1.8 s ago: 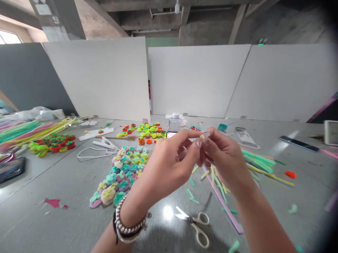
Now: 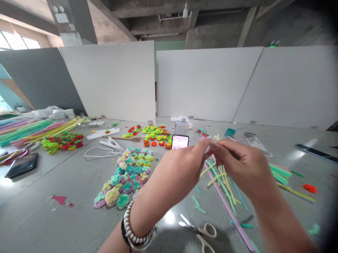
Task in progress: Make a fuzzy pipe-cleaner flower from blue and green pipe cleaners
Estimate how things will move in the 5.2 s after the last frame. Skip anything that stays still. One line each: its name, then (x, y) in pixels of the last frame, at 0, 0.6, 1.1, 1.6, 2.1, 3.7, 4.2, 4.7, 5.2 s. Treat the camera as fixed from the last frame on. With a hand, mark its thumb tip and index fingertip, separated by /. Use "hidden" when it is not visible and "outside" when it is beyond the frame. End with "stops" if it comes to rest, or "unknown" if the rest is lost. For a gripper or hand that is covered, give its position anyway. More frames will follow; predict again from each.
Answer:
pale yellow pipe cleaner: (217, 138) (207, 139) (209, 140) (212, 141) (208, 141) (241, 139) (245, 139) (248, 139) (256, 150)
translucent glue stick: (207, 150) (201, 144) (200, 145) (197, 152) (211, 143) (228, 162) (232, 165) (235, 165) (240, 179)
left hand: (202, 157)/(212, 144) (199, 148)/(209, 148) (207, 143)/(205, 164) (219, 150)/(219, 154) (221, 142)/(213, 144) unknown
right hand: (210, 145)/(218, 164) (208, 143)/(208, 160) (205, 145)/(209, 136) (215, 144)/(207, 137) (211, 146)/(204, 130) (238, 140)/(244, 145) (241, 140)/(246, 144) (244, 141)/(248, 146) (251, 152)/(257, 159)

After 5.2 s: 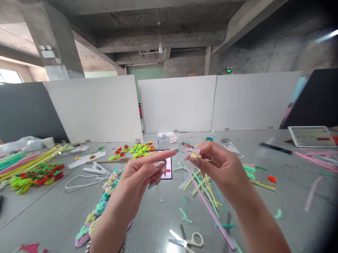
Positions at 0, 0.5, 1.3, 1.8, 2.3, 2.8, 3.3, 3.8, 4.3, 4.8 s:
pale yellow pipe cleaner: (194, 155) (189, 161) (183, 157) (185, 159) (185, 157) (185, 155) (191, 159) (190, 159) (186, 153) (179, 152)
translucent glue stick: (187, 177) (179, 171) (177, 165) (189, 155) (130, 198) (178, 159) (183, 164) (180, 165) (177, 158) (172, 155)
left hand: (163, 161)/(175, 153) (187, 174)/(188, 162) (173, 163)/(183, 155) (179, 163)/(189, 167) (179, 175)/(193, 155) (175, 167)/(187, 153) (182, 162)/(195, 167) (177, 172)/(188, 153) (173, 165)/(186, 150) (172, 154)/(182, 147)
right hand: (189, 157)/(198, 162) (180, 167)/(198, 167) (179, 163)/(184, 152) (183, 160)/(181, 160) (187, 156)/(193, 161) (182, 161)/(183, 156) (184, 161)/(183, 162) (181, 160)/(192, 168) (180, 160)/(184, 149) (185, 160)/(182, 138)

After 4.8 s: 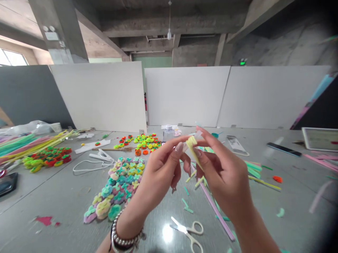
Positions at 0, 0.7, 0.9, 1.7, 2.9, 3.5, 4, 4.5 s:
pale yellow pipe cleaner: (192, 144) (193, 147) (190, 146) (197, 149) (189, 147) (188, 162) (191, 162) (199, 165)
translucent glue stick: (184, 147) (186, 153) (184, 151) (191, 157) (183, 150) (180, 177) (177, 210) (199, 159)
left hand: (186, 145)/(194, 139) (187, 150)/(196, 143) (186, 148)/(194, 141) (189, 157)/(197, 147) (185, 152)/(191, 141) (179, 140)/(189, 143) (188, 149)/(212, 165) (196, 154)/(200, 138)
right hand: (198, 153)/(196, 129) (201, 153)/(198, 134) (198, 154)/(196, 132) (202, 155)/(198, 140) (198, 155)/(196, 151) (184, 163)/(184, 155) (196, 156)/(201, 157) (193, 171)/(194, 170)

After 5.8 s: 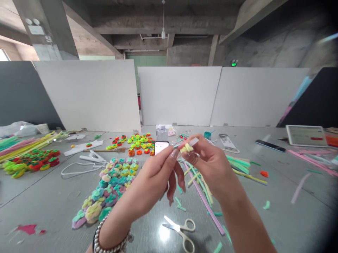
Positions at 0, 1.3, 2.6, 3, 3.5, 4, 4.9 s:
pale yellow pipe cleaner: (186, 148) (201, 157) (193, 153) (185, 155) (191, 161) (184, 151) (185, 151)
translucent glue stick: (180, 154) (184, 162) (185, 160) (181, 158) (184, 164) (171, 159) (175, 157)
left hand: (180, 154)/(187, 158) (178, 172)/(189, 148) (186, 162)/(188, 169) (182, 162)/(186, 168) (184, 164)/(183, 179) (177, 162)/(176, 146) (171, 155)/(179, 146)
right hand: (181, 150)/(181, 152) (187, 158)/(196, 165) (204, 144)/(188, 145) (187, 150)/(179, 152) (195, 151)/(181, 158) (187, 141)/(175, 143) (179, 157)/(172, 154)

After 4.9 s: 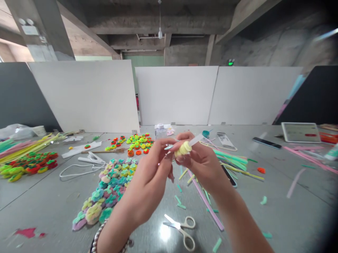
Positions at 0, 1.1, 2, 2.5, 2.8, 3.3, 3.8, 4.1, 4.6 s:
pale yellow pipe cleaner: (183, 149) (183, 146) (183, 155) (182, 148) (185, 147) (181, 148) (182, 145) (180, 144) (179, 141)
translucent glue stick: (174, 155) (170, 156) (173, 157) (170, 156) (171, 157) (167, 158) (170, 155) (171, 153) (168, 157)
left hand: (170, 153)/(178, 145) (172, 154)/(176, 138) (173, 155)/(173, 143) (172, 156)/(174, 139) (172, 159)/(173, 132) (171, 159)/(175, 135) (171, 157)/(175, 137) (171, 157)/(175, 137) (173, 160)/(177, 139)
right hand: (178, 155)/(171, 153) (187, 144)/(179, 152) (184, 150)/(175, 164) (192, 141)/(189, 137) (193, 141)/(192, 142) (188, 145)/(189, 145) (202, 138)/(189, 135) (180, 154)/(174, 144) (182, 150)/(176, 146)

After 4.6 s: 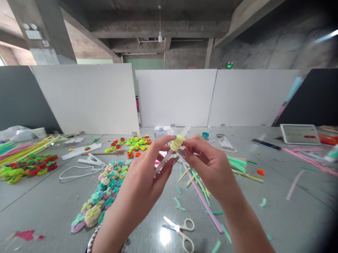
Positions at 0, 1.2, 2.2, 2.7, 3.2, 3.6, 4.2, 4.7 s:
pale yellow pipe cleaner: (177, 143) (178, 145) (175, 145) (183, 152) (181, 154) (184, 153) (189, 142) (187, 143)
translucent glue stick: (166, 159) (167, 170) (169, 155) (176, 162) (175, 162) (176, 164) (176, 155) (176, 153)
left hand: (171, 162)/(175, 141) (172, 155)/(188, 161) (171, 151)/(176, 156) (187, 158)/(182, 160) (178, 152)/(179, 182) (180, 149)/(181, 174) (178, 161)/(182, 140) (173, 161)/(185, 147)
right hand: (180, 151)/(174, 147) (180, 155)/(186, 153) (178, 154)/(182, 159) (185, 162)/(192, 168) (183, 168)/(175, 150) (183, 162)/(175, 157) (184, 147)/(184, 146) (180, 155)/(191, 144)

